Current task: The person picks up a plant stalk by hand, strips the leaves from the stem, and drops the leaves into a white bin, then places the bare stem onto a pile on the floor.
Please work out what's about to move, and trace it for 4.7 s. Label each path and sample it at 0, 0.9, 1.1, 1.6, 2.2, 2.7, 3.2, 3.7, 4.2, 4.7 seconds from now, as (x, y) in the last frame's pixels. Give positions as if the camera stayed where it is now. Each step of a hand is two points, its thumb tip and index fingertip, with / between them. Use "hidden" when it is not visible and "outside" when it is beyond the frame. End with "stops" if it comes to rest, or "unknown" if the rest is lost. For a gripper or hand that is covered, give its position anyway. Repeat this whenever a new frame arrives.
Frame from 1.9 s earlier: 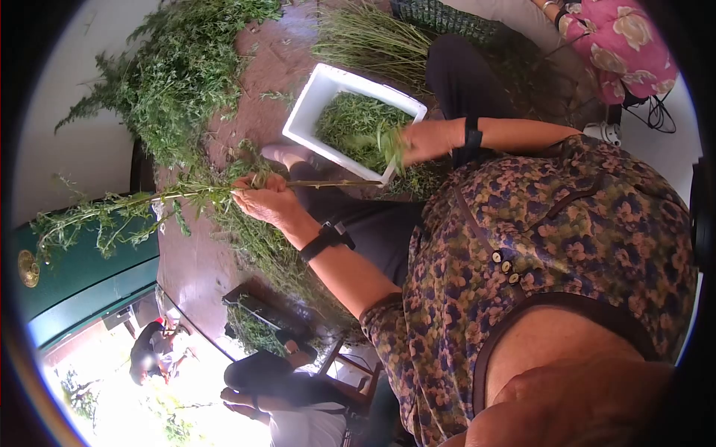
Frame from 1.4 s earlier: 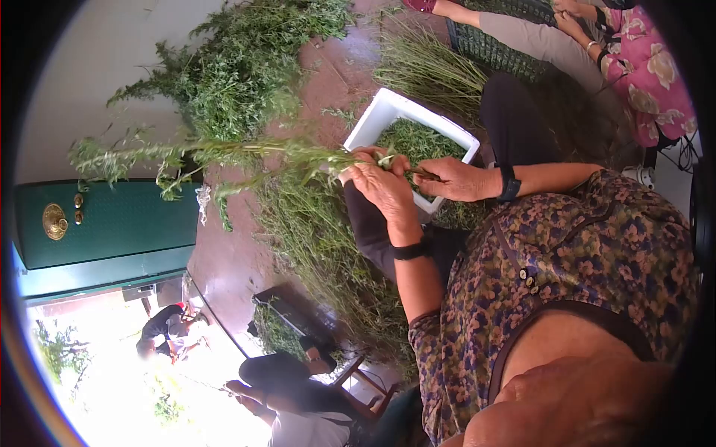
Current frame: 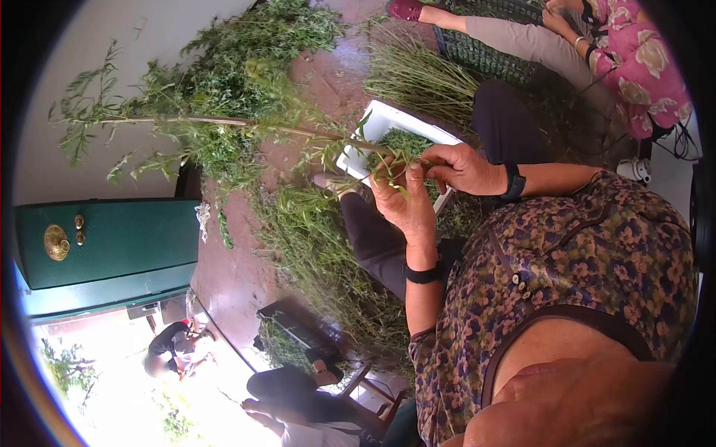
long leafy plant stalk: (268, 129) (259, 156) (260, 144) (263, 151) (265, 147) (258, 138) (253, 126) (261, 82) (261, 104) (262, 117)
left hand: (413, 164)/(391, 160) (400, 173)/(394, 168) (402, 171)/(402, 170) (402, 169)/(403, 168) (403, 171)/(399, 171) (399, 170)/(383, 164) (403, 164)/(399, 161) (405, 177)/(379, 152) (421, 165)/(393, 148) (402, 160)/(401, 160)
right hand: (429, 176)/(421, 168) (432, 177)/(420, 166) (433, 175)/(424, 166) (433, 170)/(427, 162) (432, 175)/(426, 172) (428, 158)/(427, 170) (430, 172)/(431, 182) (426, 157)/(430, 162) (427, 160)/(429, 164) (425, 165)/(425, 166)

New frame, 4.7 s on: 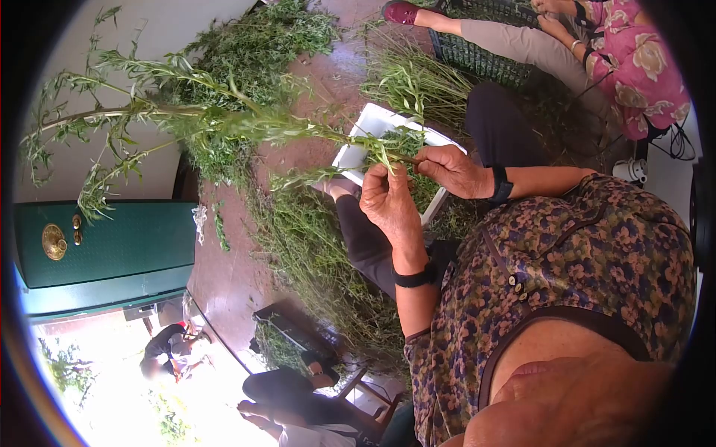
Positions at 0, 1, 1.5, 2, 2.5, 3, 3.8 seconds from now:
long leafy plant stalk: (257, 121) (293, 57) (282, 74) (280, 81) (301, 53) (342, 84) (414, 151)
left hand: (395, 163)/(394, 163) (390, 158)/(364, 145) (393, 143)/(363, 130) (394, 145)/(392, 149) (391, 162)/(393, 168) (407, 171)/(401, 157) (413, 193)/(414, 186)
right hand: (418, 168)/(419, 169) (425, 131)/(420, 151) (425, 150)/(425, 175) (420, 158)/(424, 176) (417, 132)/(418, 152) (463, 142)/(471, 161) (491, 189)/(498, 182)

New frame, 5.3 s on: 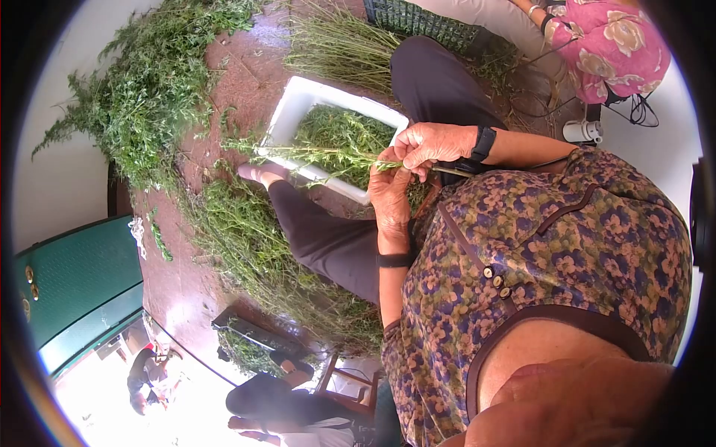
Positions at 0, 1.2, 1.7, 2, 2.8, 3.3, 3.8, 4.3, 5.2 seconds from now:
long leafy plant stalk: (347, 154) (338, 154) (338, 159) (336, 161) (331, 164) (330, 167) (328, 167) stops
left hand: (409, 163)/(398, 146) (368, 169)/(368, 169) (390, 161)/(391, 155) (389, 162)/(390, 160) (389, 166)/(368, 159) (380, 161)/(383, 164) (356, 171)/(357, 171) (361, 168)/(338, 159) (379, 163)/(379, 163)
right hand: (405, 164)/(408, 163) (404, 156)/(400, 152) (402, 160)/(399, 157) (403, 160)/(399, 157) (397, 165)/(396, 168) (397, 165)/(399, 166) (397, 164)/(406, 172) (395, 158)/(396, 167) (391, 163)/(397, 172)

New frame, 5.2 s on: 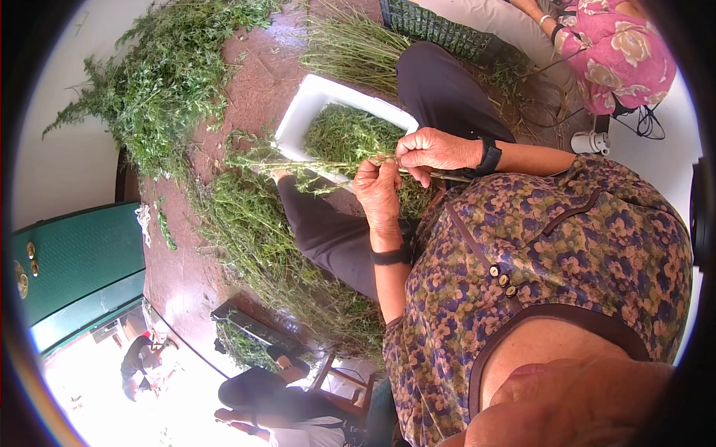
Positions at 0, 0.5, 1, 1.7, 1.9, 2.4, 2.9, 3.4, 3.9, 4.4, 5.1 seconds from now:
left hand: (390, 159)/(390, 159) (357, 158)/(358, 160) (390, 156)/(388, 152) (368, 159)/(374, 164) (373, 168)/(378, 167) (386, 155)/(387, 154) (351, 162)/(353, 165) (382, 156)/(382, 155) (381, 160)/(388, 162) (345, 167)/(351, 169) (373, 159)/(373, 157)
right hand: (402, 159)/(407, 169) (406, 154)/(409, 165) (405, 158)/(414, 167) (406, 158)/(410, 167) (408, 150)/(411, 158) (406, 160)/(411, 168) (413, 176)/(419, 185) (408, 166)/(408, 176) (397, 159)/(404, 172) (402, 158)/(404, 171) (401, 166)/(399, 176)

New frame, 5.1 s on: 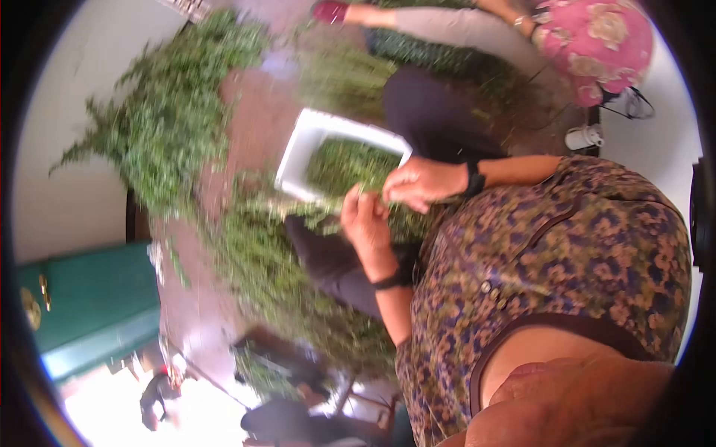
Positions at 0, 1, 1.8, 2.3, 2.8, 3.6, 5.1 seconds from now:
left hand: (366, 191)/(366, 189) (325, 197)/(321, 190) (333, 197)/(336, 193) (360, 187)/(362, 189) (344, 207)/(349, 210) (370, 200)/(351, 182) (377, 195)/(374, 192)
right hand: (393, 195)/(392, 204) (387, 184)/(393, 197) (388, 184)/(396, 197) (387, 184)/(395, 197) (383, 167)/(387, 171) (377, 196)/(381, 202) (381, 195)/(389, 197)

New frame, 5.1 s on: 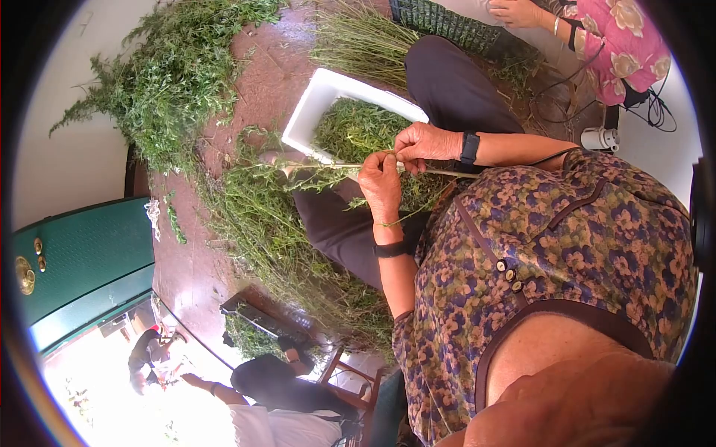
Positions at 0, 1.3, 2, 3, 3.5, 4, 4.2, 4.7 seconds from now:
left hand: (392, 157)/(389, 154) (384, 151)/(385, 146) (339, 164)/(340, 159) (353, 159)/(354, 158) (391, 147)/(364, 149) (372, 157)/(373, 157) (342, 166)/(347, 167) (363, 157)/(363, 156)

